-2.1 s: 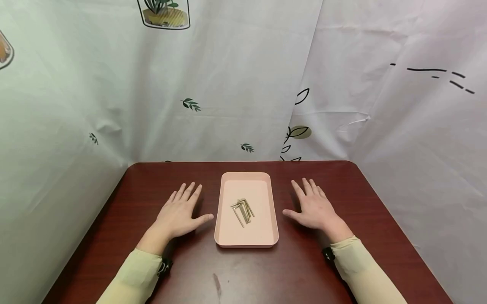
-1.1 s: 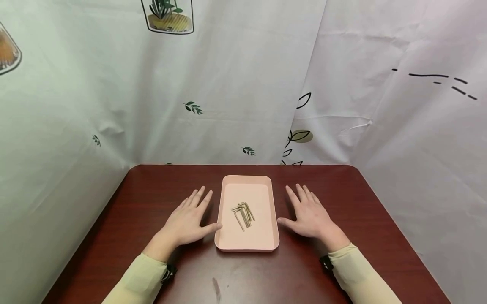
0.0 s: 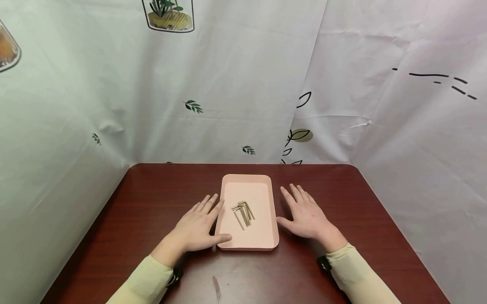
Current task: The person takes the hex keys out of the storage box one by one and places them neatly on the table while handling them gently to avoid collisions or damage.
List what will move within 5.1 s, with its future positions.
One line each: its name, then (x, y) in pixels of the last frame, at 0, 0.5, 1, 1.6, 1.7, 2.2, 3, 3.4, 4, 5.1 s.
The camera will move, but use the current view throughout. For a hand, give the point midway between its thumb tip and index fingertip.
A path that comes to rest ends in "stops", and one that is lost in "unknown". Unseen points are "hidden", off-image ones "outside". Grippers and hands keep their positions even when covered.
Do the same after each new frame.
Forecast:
right hand: (277, 204) (275, 204) (274, 204) (271, 205) (270, 204) (264, 203) (256, 203) (253, 202) (250, 203) (248, 205)

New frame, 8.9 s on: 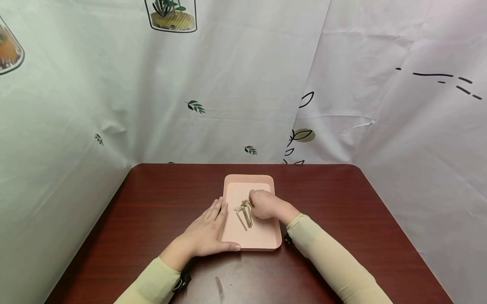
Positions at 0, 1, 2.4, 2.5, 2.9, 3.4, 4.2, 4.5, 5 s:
brass-colored L-shaped hex key: (252, 205) (253, 203) (263, 197) (263, 197) (267, 194) (276, 191) (287, 188) stops
right hand: (250, 208) (251, 206) (261, 199) (262, 199) (265, 197) (275, 192) (287, 191) stops

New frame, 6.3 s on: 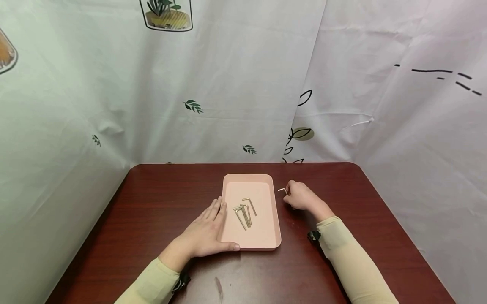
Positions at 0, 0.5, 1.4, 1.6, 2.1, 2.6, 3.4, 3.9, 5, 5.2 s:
right hand: (286, 197) (285, 198) (289, 201) (289, 202) (290, 204) (290, 204) (291, 204) (289, 198) (278, 193) (275, 195)

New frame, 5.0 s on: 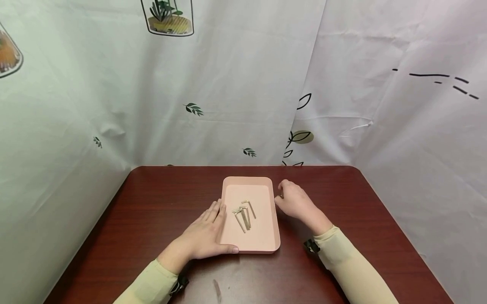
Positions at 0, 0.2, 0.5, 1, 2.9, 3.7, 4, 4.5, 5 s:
right hand: (277, 195) (274, 197) (269, 199) (262, 203) (251, 226) (253, 224) (254, 222) stops

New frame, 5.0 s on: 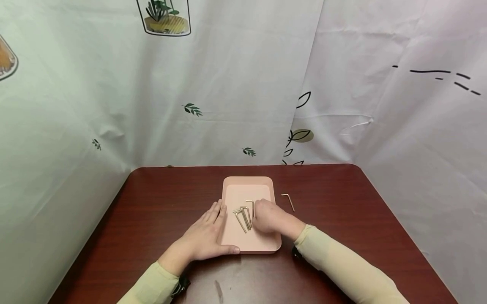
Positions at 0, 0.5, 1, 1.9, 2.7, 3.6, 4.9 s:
brass-colored L-shaped hex key: (253, 209) (253, 208) (252, 207) (250, 205) (250, 205) (250, 204) (259, 196)
right hand: (255, 219) (253, 216) (252, 213) (252, 209) (250, 209) (251, 205) (259, 201)

